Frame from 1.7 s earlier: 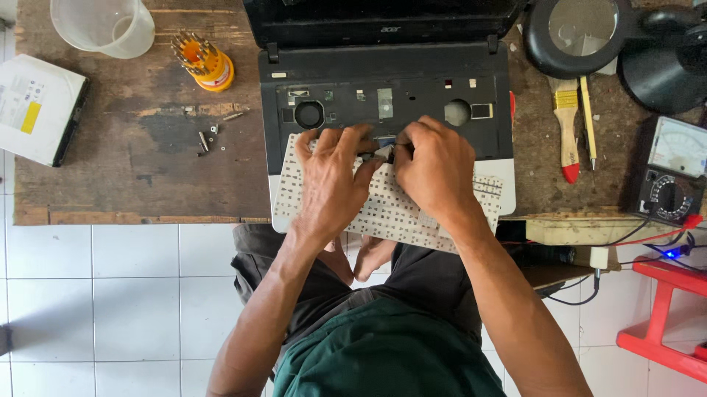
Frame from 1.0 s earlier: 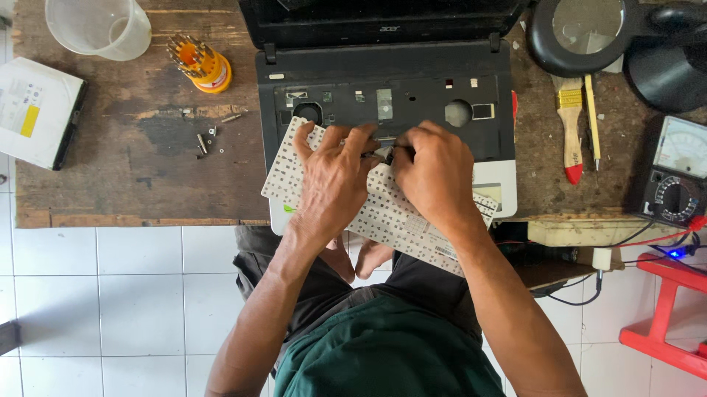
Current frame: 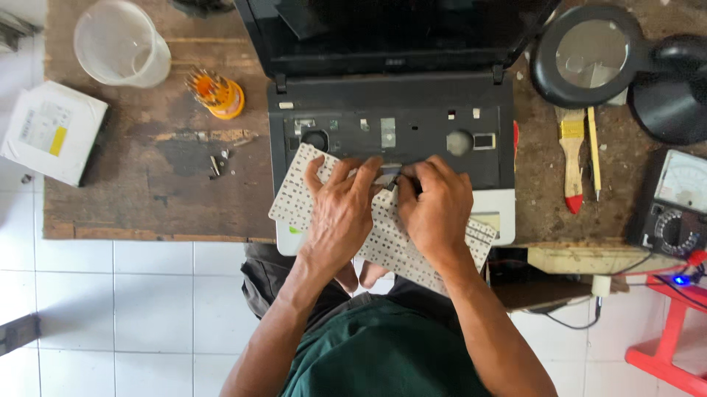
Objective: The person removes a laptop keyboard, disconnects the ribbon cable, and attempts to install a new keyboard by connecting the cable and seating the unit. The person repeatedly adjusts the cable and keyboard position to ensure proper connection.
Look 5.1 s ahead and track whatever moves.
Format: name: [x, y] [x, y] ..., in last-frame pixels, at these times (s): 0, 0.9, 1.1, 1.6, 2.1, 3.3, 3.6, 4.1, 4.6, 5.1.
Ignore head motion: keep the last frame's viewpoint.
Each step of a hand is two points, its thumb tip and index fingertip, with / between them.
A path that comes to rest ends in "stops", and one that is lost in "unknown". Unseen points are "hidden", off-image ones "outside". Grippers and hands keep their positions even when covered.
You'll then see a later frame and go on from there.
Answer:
left hand: [378, 185]/[380, 164] [380, 183]/[384, 161] [379, 181]/[383, 161] [380, 183]/[384, 162] [381, 182]/[384, 167] [387, 187]/[384, 183] [383, 177]/[378, 159] [390, 185]/[385, 157] [386, 188]/[381, 168] [387, 183]/[377, 162]

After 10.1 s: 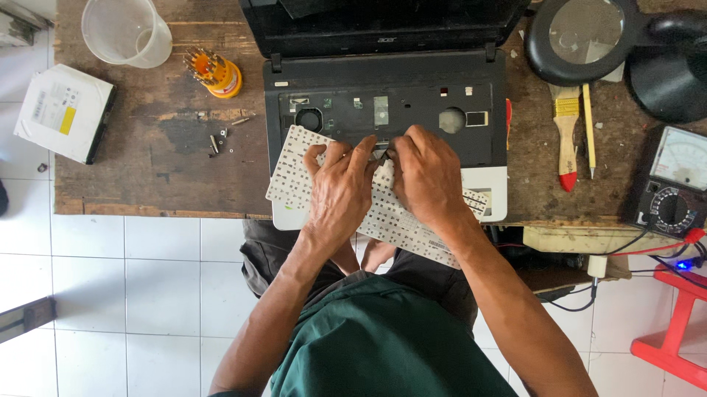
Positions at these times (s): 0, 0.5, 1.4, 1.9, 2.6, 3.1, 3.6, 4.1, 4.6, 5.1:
left hand: [373, 163]/[373, 138] [374, 162]/[362, 149] [375, 158]/[373, 151] [376, 158]/[368, 153] [377, 157]/[370, 152] [371, 154]/[373, 150] [374, 150]/[377, 151] [374, 145]/[379, 149] [376, 147]/[374, 150] [380, 148]/[372, 148]
right hand: [396, 154]/[396, 155] [393, 151]/[398, 151] [391, 152]/[395, 152] [393, 147]/[397, 150] [391, 146]/[394, 149] [397, 147]/[398, 146] [394, 142]/[391, 147] stops

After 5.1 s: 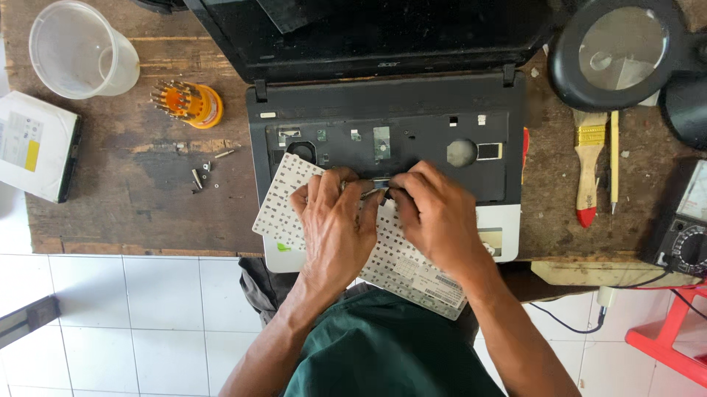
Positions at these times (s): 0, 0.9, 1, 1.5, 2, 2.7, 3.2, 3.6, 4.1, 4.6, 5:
left hand: [381, 194]/[371, 193] [380, 205]/[370, 179] [382, 205]/[372, 177] [380, 202]/[375, 175] [381, 202]/[374, 177] [379, 202]/[372, 177] [380, 202]/[373, 177] stops

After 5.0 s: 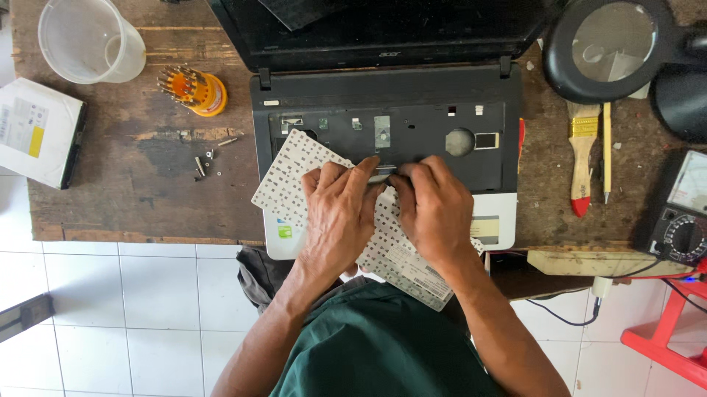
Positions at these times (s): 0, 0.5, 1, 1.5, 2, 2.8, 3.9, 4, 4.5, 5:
laptop keyboard with silver back and ribbon cable: [368, 221] [369, 224] [369, 228] [370, 239] [383, 240] [383, 240] [382, 240] [380, 240] [381, 232] [379, 234]
left hand: [380, 184]/[378, 159] [377, 193]/[375, 178] [380, 192]/[375, 187] [381, 200]/[378, 176] [378, 191]/[369, 171] [377, 186]/[365, 183] [385, 187]/[381, 155] [381, 182]/[377, 153] [379, 168]/[373, 149] [377, 180]/[369, 159]
right hand: [395, 175]/[401, 176] [395, 180]/[393, 175] [395, 189]/[390, 185] [390, 186]/[387, 184] [393, 182]/[396, 174] [388, 208]/[391, 187] [401, 205]/[399, 196] [402, 198]/[404, 188] [392, 188]/[403, 173] [397, 186]/[407, 167]

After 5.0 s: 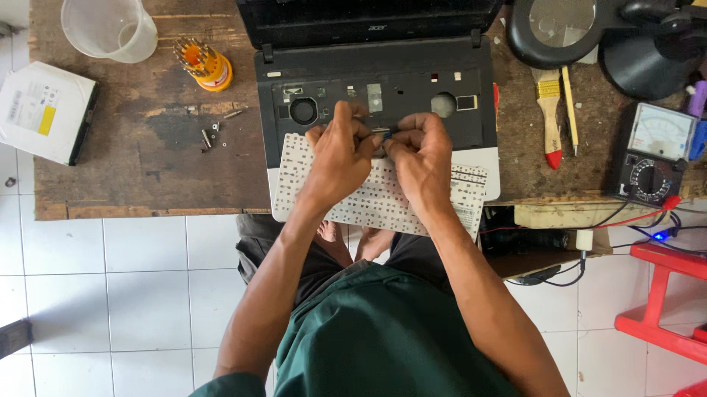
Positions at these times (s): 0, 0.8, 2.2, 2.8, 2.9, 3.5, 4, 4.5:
left hand: [374, 138]/[367, 116] [374, 145]/[358, 123] [378, 138]/[362, 124] [377, 138]/[362, 127] [377, 139]/[362, 128] [368, 162]/[367, 126] [369, 153]/[370, 118] [367, 148]/[370, 117]
right hand: [393, 141]/[401, 123] [391, 135]/[395, 129] [385, 161]/[380, 139] [381, 163]/[379, 140] [382, 165]/[379, 140] [381, 164]/[381, 144] [382, 161]/[382, 143] [375, 163]/[378, 140]

